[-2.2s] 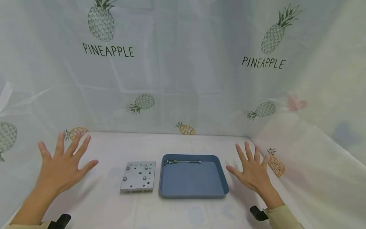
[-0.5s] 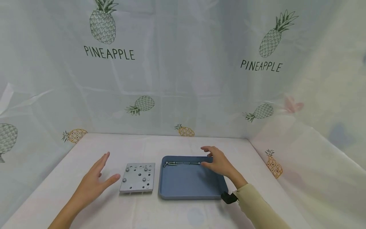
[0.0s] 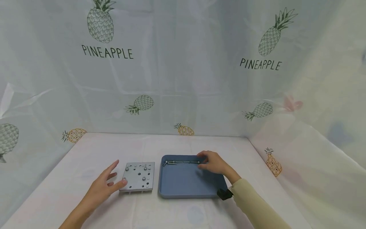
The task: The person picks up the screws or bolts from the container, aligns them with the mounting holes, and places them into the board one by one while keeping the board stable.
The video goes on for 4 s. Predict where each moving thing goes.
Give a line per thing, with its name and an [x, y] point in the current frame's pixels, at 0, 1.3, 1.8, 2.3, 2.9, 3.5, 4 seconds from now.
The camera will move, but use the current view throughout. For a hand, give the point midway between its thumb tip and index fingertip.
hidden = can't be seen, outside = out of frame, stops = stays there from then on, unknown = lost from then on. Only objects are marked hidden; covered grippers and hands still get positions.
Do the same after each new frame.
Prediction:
long silver bolt: [195, 162] [196, 164] [195, 167] [196, 164] [191, 160] [174, 158] [154, 158]
left hand: [121, 172] [125, 180] [125, 182] stops
right hand: [199, 163] [199, 169] [201, 168] [199, 164] [192, 160] [174, 157] [153, 156]

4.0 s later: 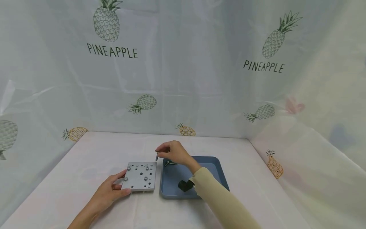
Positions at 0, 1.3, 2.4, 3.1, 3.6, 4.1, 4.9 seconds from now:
long silver bolt: [157, 157] [133, 161] [132, 165] stops
right hand: [156, 156] [130, 160] [129, 166] [148, 157] [177, 157] [189, 163] [191, 168]

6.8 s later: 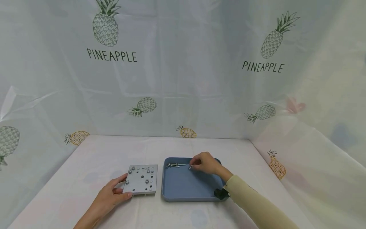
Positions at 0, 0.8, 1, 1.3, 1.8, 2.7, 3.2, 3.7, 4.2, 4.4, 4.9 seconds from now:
thin silver screw: [190, 167] [179, 163] [174, 162] [166, 162] [150, 163] [143, 166] [142, 167] stops
right hand: [192, 168] [179, 164] [173, 163] [165, 163] [148, 163] [141, 166] [140, 169] [140, 170] [152, 164] [162, 162] [180, 166]

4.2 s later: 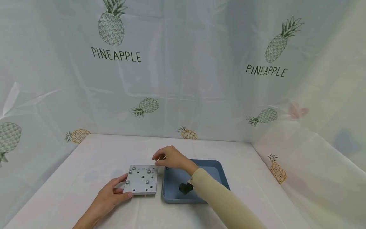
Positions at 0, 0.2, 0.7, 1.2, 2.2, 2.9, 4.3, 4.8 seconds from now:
short silver bolt: hidden hidden [180, 166] [180, 166] [181, 167] [180, 167] [170, 163] [161, 163]
right hand: [153, 165] [163, 163] [181, 167] [182, 171] [184, 175] [182, 171] [170, 164] [160, 164]

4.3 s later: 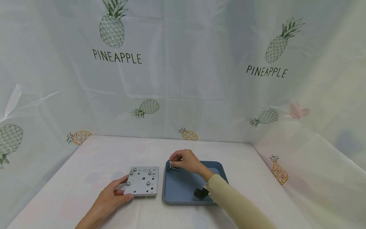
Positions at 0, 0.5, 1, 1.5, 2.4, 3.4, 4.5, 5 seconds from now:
short silver bolt: [170, 164] [161, 164] [155, 165] [154, 166] [153, 169] stops
right hand: [170, 165] [161, 165] [155, 166] [154, 168] [153, 171] [172, 166] [174, 176] [175, 177]

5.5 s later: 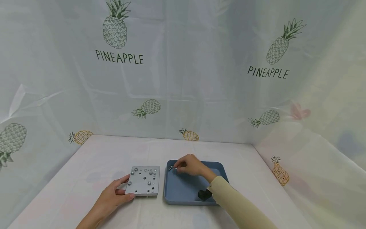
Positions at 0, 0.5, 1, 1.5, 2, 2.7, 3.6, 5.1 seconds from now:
short silver bolt: [176, 169] [175, 166] [170, 167] [165, 168] [161, 170] [156, 173] [154, 175] [154, 179]
right hand: [176, 172] [175, 169] [169, 170] [164, 171] [160, 173] [154, 176] [152, 179] [176, 168]

